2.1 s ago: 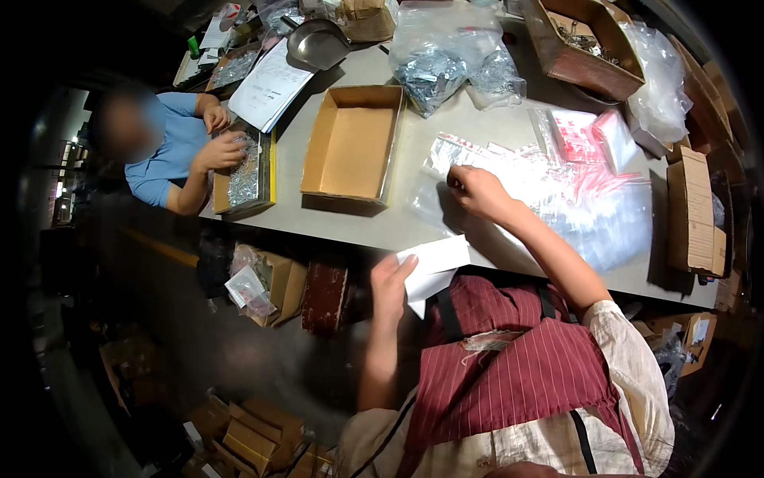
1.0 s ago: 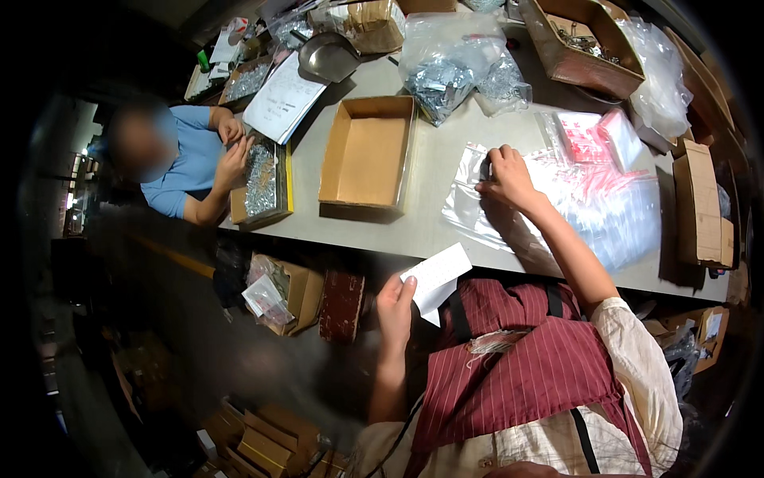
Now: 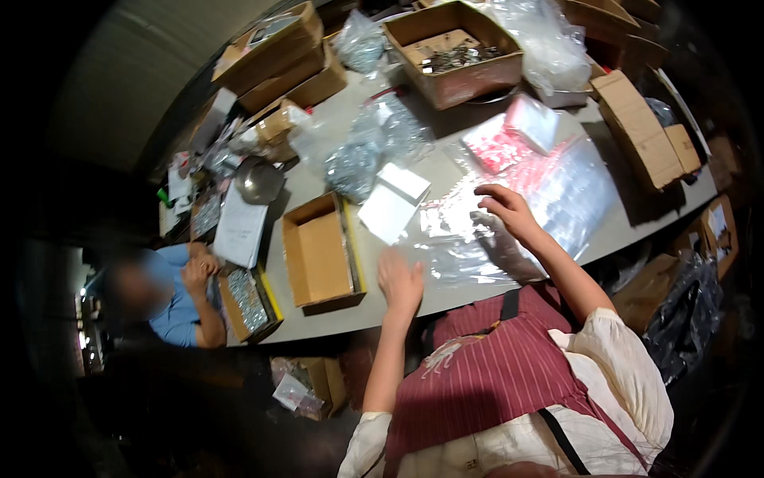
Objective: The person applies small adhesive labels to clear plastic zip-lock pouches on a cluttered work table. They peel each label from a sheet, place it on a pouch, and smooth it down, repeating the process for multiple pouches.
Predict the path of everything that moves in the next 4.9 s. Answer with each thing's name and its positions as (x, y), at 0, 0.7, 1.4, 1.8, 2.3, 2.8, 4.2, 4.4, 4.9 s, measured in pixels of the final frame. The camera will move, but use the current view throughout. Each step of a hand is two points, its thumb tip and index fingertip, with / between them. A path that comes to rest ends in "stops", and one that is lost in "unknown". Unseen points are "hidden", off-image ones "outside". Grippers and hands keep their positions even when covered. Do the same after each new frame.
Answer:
stack of clear zip-lock pouches: (537, 209) (525, 217) (536, 213) (537, 211) (544, 211) (536, 215) (323, 255) (317, 254) (317, 236)
left hand: (416, 264)/(393, 247) (473, 259)/(452, 247) (476, 243)/(470, 239) (479, 244)/(471, 238) (529, 223)/(513, 218) (540, 221)/(530, 213) (316, 265)/(307, 255) (311, 258)/(301, 242) (392, 224)/(395, 212)
right hand: (484, 202)/(477, 193) (589, 171)/(601, 156) (598, 174)/(615, 154) (605, 168)/(602, 150) (568, 175)/(572, 149) (555, 214)/(557, 182) (566, 191)/(564, 183) (563, 192)/(562, 183) (546, 160)/(546, 147)

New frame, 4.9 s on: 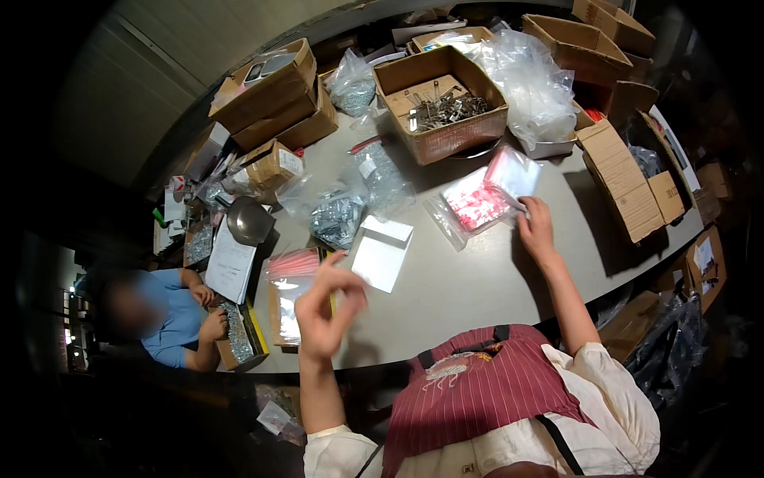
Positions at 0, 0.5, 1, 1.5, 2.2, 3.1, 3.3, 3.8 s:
stack of clear zip-lock pouches: (476, 201) (476, 201) (475, 197) (486, 234) (478, 288) (479, 300) (479, 299) (477, 293)
clear plastic wrapper with red print: (472, 204) (472, 204) (472, 200) (484, 236) (477, 283) (473, 294) (472, 294) (470, 286)
left hand: (359, 298)/(363, 284) outside outside (377, 388)/(399, 400) (482, 278)/(481, 291) (472, 293)/(472, 306) (472, 291)/(471, 306) (466, 284)/(467, 293)
right hand: (521, 214)/(522, 201) (521, 196)/(526, 182) (454, 224)/(450, 212) (486, 221)/(486, 220) (484, 293)/(484, 295) (483, 286)/(488, 293) (482, 285)/(491, 288) (482, 274)/(491, 275)

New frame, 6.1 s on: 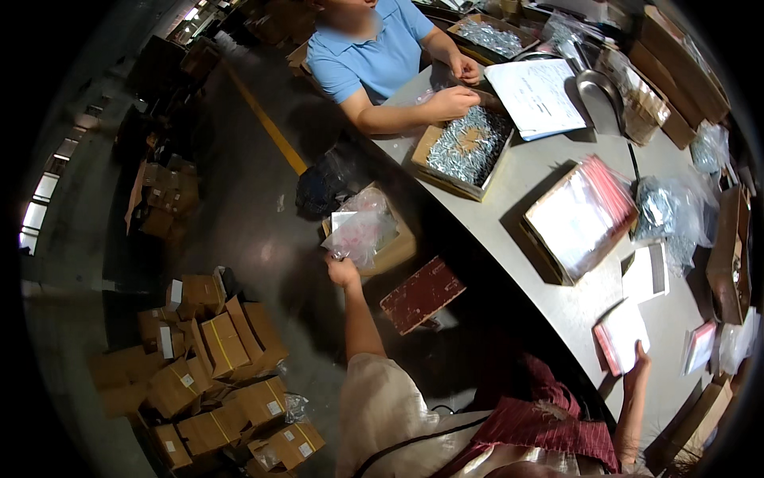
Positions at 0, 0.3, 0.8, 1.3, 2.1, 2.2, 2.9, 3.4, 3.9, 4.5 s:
stack of clear zip-lock pouches: (622, 337) (625, 336) (629, 339) (619, 328) (632, 356) (643, 352) (643, 355) (629, 344) (648, 358) (618, 374)
left hand: (342, 258)/(330, 253) (361, 247)/(344, 232) (370, 256)/(364, 254) (493, 290)/(502, 282) (625, 353)/(623, 334) (628, 345)/(623, 314) (641, 351)/(642, 343) (629, 344)/(630, 334) (633, 352)/(640, 321) (617, 366)/(623, 351)
right hand: (641, 339)/(631, 333) (643, 343)/(633, 339) (649, 345)/(640, 340) (636, 337)/(633, 337) (634, 374)/(646, 348) (640, 370)/(653, 352) (630, 387)/(654, 358) (645, 391)/(673, 364) (651, 371)/(660, 353) (631, 374)/(648, 346)

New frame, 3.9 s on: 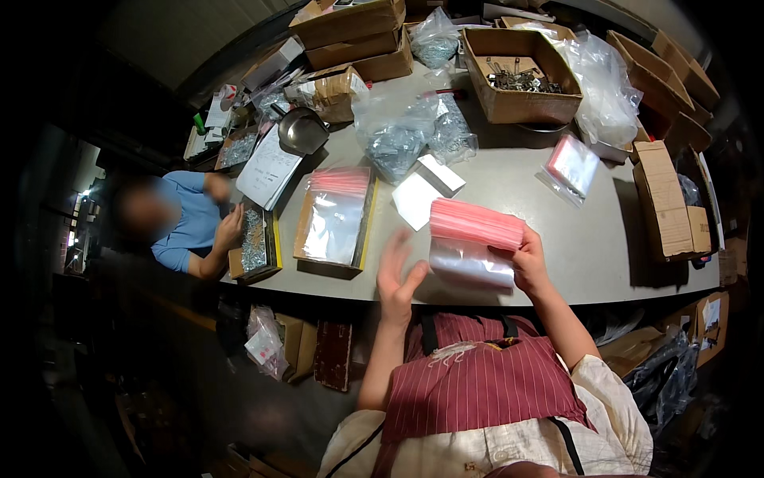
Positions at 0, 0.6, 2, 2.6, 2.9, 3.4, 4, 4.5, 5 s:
white label sheet: (427, 190) (427, 190) (247, 334) (411, 287) (435, 268) (450, 278) (458, 280) (470, 285) (445, 275)
stack of clear zip-lock pouches: (474, 243) (454, 281) (397, 257) (412, 232) (417, 228) stops
clear zip-lock pouch: hidden hidden hidden hidden hidden hidden hidden (441, 232) (492, 237)
left hand: (425, 259)/(414, 233) (451, 276)/(450, 261) (239, 341)/(239, 330) (398, 293)/(406, 287) (433, 273)/(441, 271) (437, 257)/(425, 242) (442, 249)/(439, 249) (450, 264)/(446, 263) (411, 268)/(408, 265)
right hand: (496, 247)/(490, 225) (475, 269)/(467, 234) (406, 230)/(394, 211) (439, 250)/(419, 230) (454, 233)/(446, 225) (465, 256)/(461, 247) (464, 247)/(459, 239) (453, 239)/(457, 232) (473, 226)/(477, 217)

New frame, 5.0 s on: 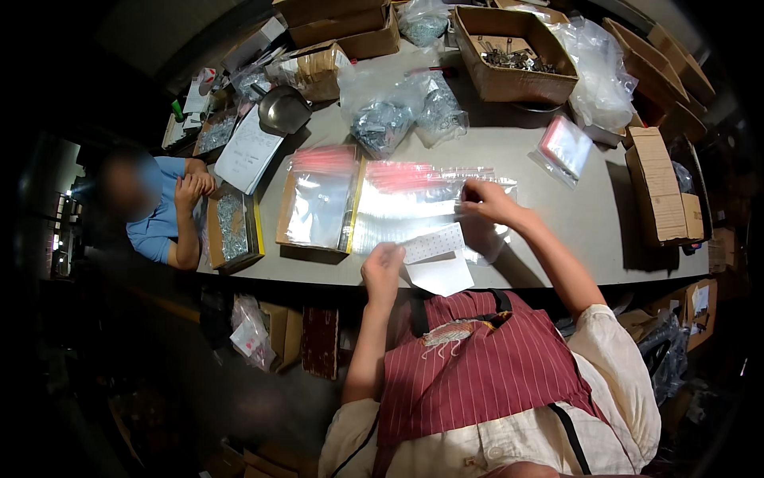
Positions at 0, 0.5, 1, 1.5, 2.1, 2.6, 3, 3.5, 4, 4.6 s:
white label sheet: (436, 257) (433, 245) (499, 258) (506, 277) (507, 282) (523, 277) (501, 267) (471, 249) (466, 254) (467, 271)
clear zip-lock pouch: (487, 217) (501, 219) (508, 218) (526, 220) (526, 220) (526, 220) (534, 219) (544, 214) stops
clear zip-lock pouch: (460, 206) (471, 207) (473, 207) (477, 213) (475, 210) (489, 214) (495, 216) (508, 210) stops
left hand: (400, 250)/(396, 248) (396, 242)/(395, 238) (487, 246)/(497, 236) (487, 262)/(491, 258) (489, 263)/(493, 257) (506, 261)/(507, 256) (470, 254)/(471, 246) (443, 242)/(439, 241) (437, 235)/(433, 231) (451, 237)/(447, 238)
right hand: (464, 206)/(468, 197) (473, 206)/(474, 202) (491, 210)/(493, 207) (495, 211)/(494, 206) (485, 214)/(486, 211) (492, 204)/(494, 193) (497, 211)/(507, 193) (480, 245)/(479, 220) (473, 238)/(472, 218) (465, 237)/(465, 225)

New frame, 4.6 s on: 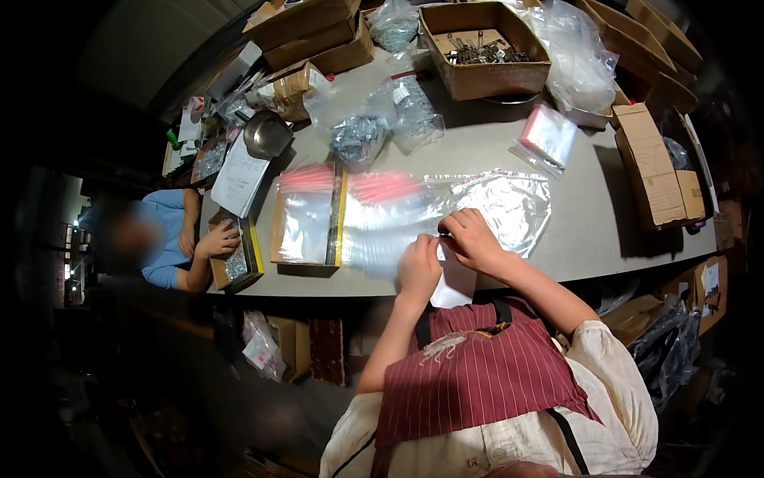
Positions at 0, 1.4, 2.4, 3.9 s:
white label sheet: (452, 275) (381, 273) (432, 267) (409, 278)
clear zip-lock pouch: hidden (421, 222) (479, 206) (479, 206)
left hand: (433, 242)/(431, 243) (335, 268)/(344, 271) (422, 252)/(414, 240) (395, 268)/(393, 262)
right hand: (447, 241)/(446, 229) (430, 216)/(430, 206) (445, 251)/(442, 229) (436, 259)/(427, 248)

